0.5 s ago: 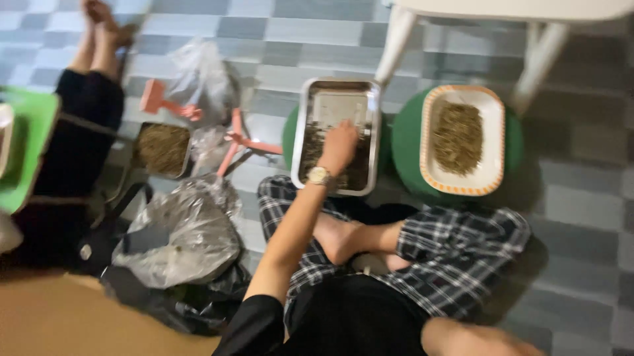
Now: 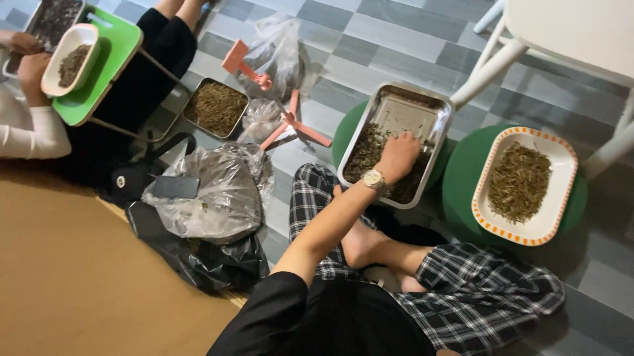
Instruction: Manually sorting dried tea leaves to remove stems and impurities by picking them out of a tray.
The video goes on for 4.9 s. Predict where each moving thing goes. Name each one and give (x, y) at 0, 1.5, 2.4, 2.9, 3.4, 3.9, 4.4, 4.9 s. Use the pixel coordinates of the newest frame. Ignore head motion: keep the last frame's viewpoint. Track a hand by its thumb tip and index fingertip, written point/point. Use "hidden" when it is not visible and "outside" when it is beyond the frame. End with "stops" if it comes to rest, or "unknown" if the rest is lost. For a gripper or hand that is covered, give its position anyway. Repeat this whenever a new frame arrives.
small dried tea stem: hidden hidden hidden hidden hidden (405, 157) (400, 160) (459, 173)
left hand: (408, 150)/(411, 143) (404, 145)/(407, 147) (407, 159)/(407, 157) (407, 161)/(406, 160) (404, 163)/(404, 159) (399, 155)/(399, 152) (395, 160)/(396, 156) (383, 154)/(382, 155)
right hand: (343, 246)/(330, 201) (348, 246)/(331, 226) (350, 243)/(336, 220) (387, 254)/(400, 269) unknown

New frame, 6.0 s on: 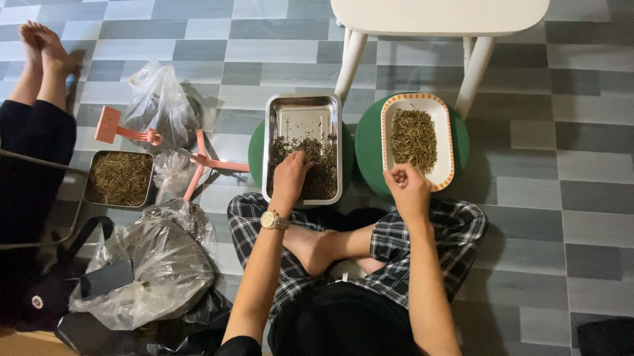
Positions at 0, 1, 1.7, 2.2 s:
small dried tea stem: (390, 172) (380, 181) stops
left hand: (313, 165)/(304, 166) (319, 160)/(315, 155) (322, 147)/(318, 141) (320, 145)/(320, 144)
right hand: (384, 174)/(392, 175) (376, 180)/(382, 183) stops

